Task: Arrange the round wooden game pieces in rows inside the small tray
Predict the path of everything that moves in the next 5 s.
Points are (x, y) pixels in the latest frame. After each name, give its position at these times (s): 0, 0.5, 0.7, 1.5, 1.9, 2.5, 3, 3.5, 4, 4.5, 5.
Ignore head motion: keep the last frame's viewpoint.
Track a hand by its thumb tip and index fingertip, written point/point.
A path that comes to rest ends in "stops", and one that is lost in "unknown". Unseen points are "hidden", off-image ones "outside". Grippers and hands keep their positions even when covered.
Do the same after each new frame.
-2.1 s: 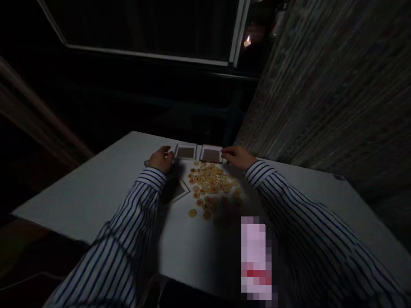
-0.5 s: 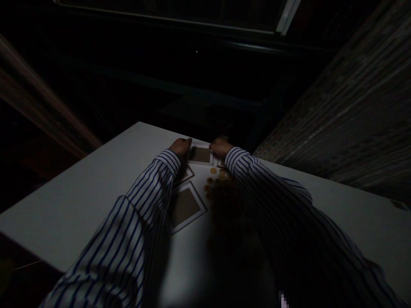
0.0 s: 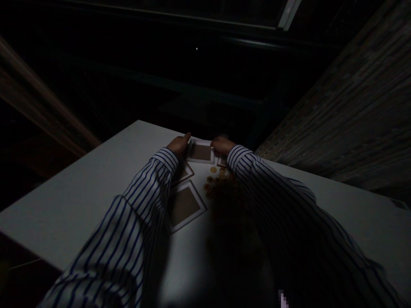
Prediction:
small white tray with brown base: (201, 151) (201, 145) (204, 140) (216, 137) (225, 137) (239, 138) (257, 145) (275, 159) (287, 172) (304, 182) (310, 193)
right hand: (210, 146)/(208, 148) (215, 139)/(210, 141) (218, 135)/(213, 136) (236, 130)/(233, 130) (249, 132)/(246, 129) (269, 136)/(265, 130) (292, 145)/(284, 138) (314, 161)/(304, 153) (326, 181)/(314, 167) (344, 195)/(333, 179) (351, 207)/(341, 190)

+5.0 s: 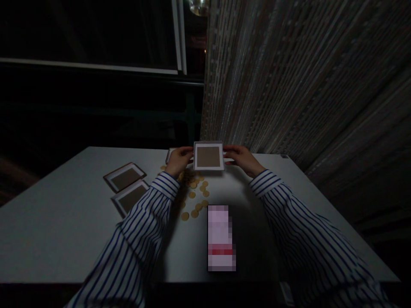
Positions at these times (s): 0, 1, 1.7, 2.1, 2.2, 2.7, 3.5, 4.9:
small white tray with brown base: (208, 156) (216, 167) (221, 174) (223, 176) (224, 177) (224, 177) (224, 181) (224, 184)
left hand: (195, 153)/(195, 151) (201, 164)/(202, 161) (208, 175)/(209, 169) (211, 179)/(212, 173) (211, 180)/(212, 174) (214, 182)/(214, 177) (215, 185)/(216, 181) (215, 186)/(217, 182)
right hand: (226, 156)/(221, 149) (233, 166)/(229, 160) (238, 171)/(236, 167) (241, 174)/(238, 170) (241, 174)/(239, 170) (241, 176)/(239, 173) (238, 181)/(235, 177) (239, 186)/(235, 180)

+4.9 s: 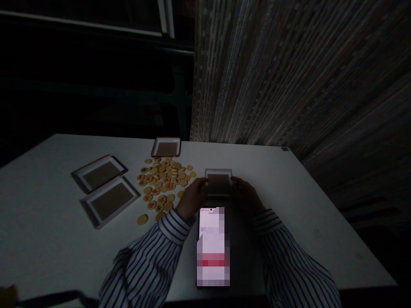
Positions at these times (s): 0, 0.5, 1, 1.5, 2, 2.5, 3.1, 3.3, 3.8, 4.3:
left hand: (208, 185)/(210, 181) (207, 186)/(208, 180) (207, 186)/(208, 180) (207, 186)/(209, 181) (199, 180)/(200, 174) (172, 181)/(173, 175) (138, 195)/(140, 187) (136, 197)/(139, 190) (144, 200)/(150, 192) (150, 203)/(157, 194)
right hand: (235, 185)/(231, 177) (234, 185)/(230, 178) (234, 186)/(230, 178) (234, 186)/(229, 178) (237, 183)/(233, 175) (235, 181)/(232, 174) (219, 178)/(215, 175) (213, 178)/(209, 175) (182, 187)/(181, 186) (167, 202)/(168, 194)

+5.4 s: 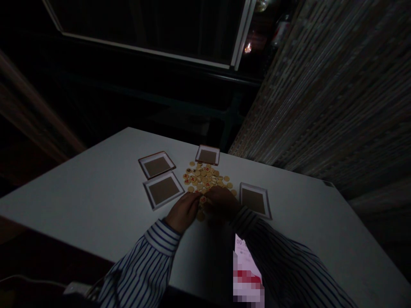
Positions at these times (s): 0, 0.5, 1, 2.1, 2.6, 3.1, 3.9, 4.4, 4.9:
round wooden game piece with red marking: (203, 200) (203, 196) (215, 194) (254, 204) (261, 202) (260, 205) hidden hidden hidden
left hand: (198, 201)/(202, 195) (199, 197)/(200, 190) (214, 194)/(210, 189) (254, 205)/(253, 202) (262, 200)/(261, 200) (260, 204)/(257, 202) (260, 202)/(260, 203) (248, 198)/(250, 197) (243, 199)/(246, 198)
right hand: (205, 202)/(206, 199) (206, 197)/(204, 192) (216, 198)/(213, 192) (257, 209)/(251, 202) (266, 206)/(260, 200) (264, 207)/(259, 200) (263, 210)/(261, 199) (269, 208)/(265, 201) (274, 211)/(269, 204)

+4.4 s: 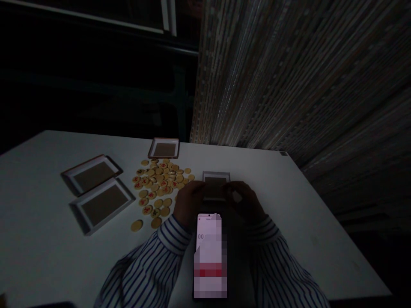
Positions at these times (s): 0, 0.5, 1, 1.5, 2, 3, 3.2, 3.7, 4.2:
right hand: (227, 193)/(223, 187) (234, 194)/(230, 188) (233, 194)/(230, 191) (229, 196)/(228, 196) (229, 197)/(229, 196) stops

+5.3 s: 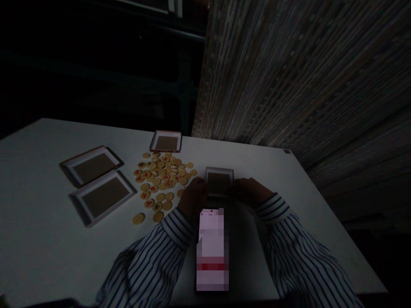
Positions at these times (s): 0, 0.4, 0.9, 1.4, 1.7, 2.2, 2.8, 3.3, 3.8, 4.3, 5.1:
left hand: (206, 187)/(210, 187) (206, 188)/(210, 187) (206, 189)/(210, 186) (206, 189)/(210, 187) (206, 189)/(210, 186) (206, 189)/(210, 186) (206, 188)/(210, 186) (197, 180)/(200, 177) (147, 180)/(148, 176) (136, 193)/(140, 188) (148, 204)/(151, 199)
right hand: (233, 193)/(230, 194) (237, 191)/(232, 183) (235, 192)/(232, 184) (235, 198)/(228, 193) (235, 198)/(228, 192) (234, 197)/(231, 187) (233, 194)/(231, 186) (248, 186)/(243, 181) (238, 187)/(234, 182) (211, 184)/(215, 188) (186, 191)/(188, 190)

